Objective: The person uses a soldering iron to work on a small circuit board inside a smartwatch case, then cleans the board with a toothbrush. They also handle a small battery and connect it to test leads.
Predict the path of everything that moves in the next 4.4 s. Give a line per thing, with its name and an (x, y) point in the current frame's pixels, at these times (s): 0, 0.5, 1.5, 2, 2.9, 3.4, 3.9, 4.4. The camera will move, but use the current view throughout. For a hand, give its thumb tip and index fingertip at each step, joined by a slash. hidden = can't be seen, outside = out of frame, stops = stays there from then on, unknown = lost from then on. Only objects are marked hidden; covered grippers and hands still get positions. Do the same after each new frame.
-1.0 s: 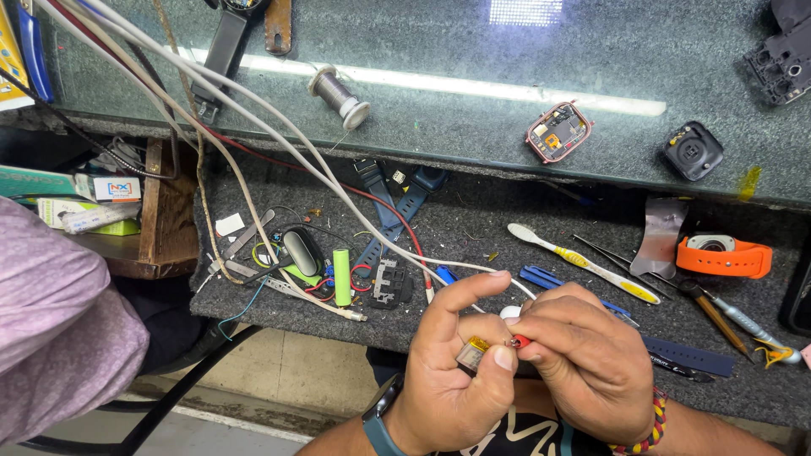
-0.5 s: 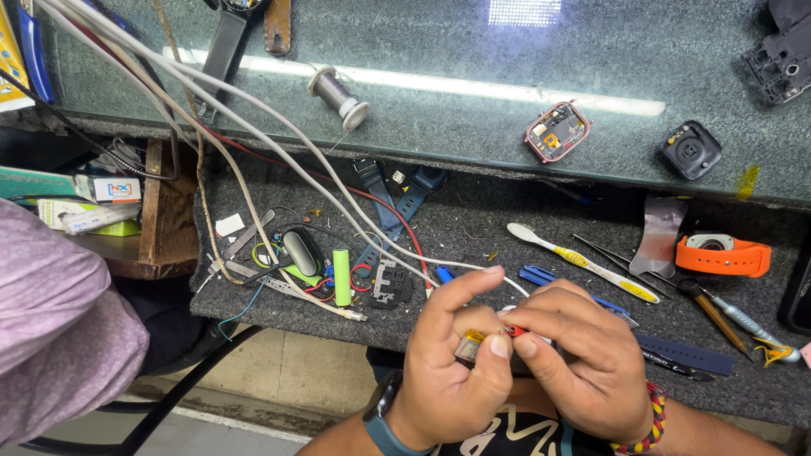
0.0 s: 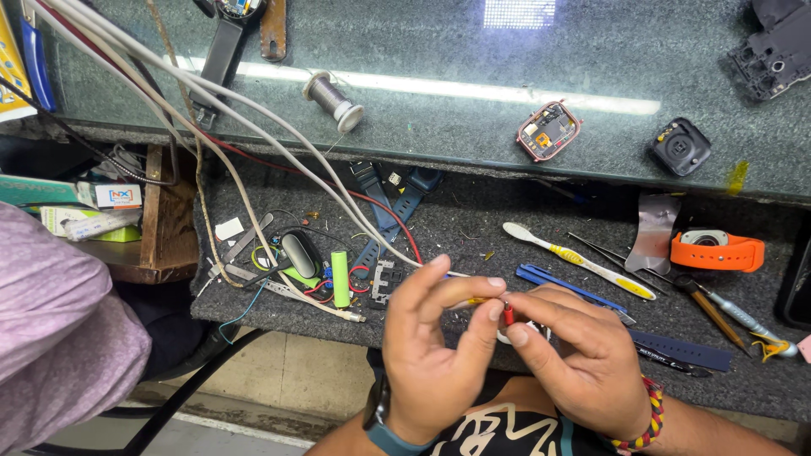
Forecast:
white test lead with red clip: (291, 158) (308, 148) (319, 155) (296, 176) (285, 172) (291, 169) stops
white test lead with metal tip: (314, 151) (333, 161) (344, 167) (311, 198) (300, 184) (305, 181) stops
left hand: (493, 310)/(440, 258) (494, 332)/(462, 251) (502, 322)/(479, 253) (493, 301)/(468, 241) (494, 302)/(466, 241) stops
right hand: (517, 333)/(504, 299) (562, 292)/(553, 258) (549, 280)/(538, 268) (522, 285)/(518, 276) (519, 297)/(520, 290) (518, 307)/(513, 296) stops

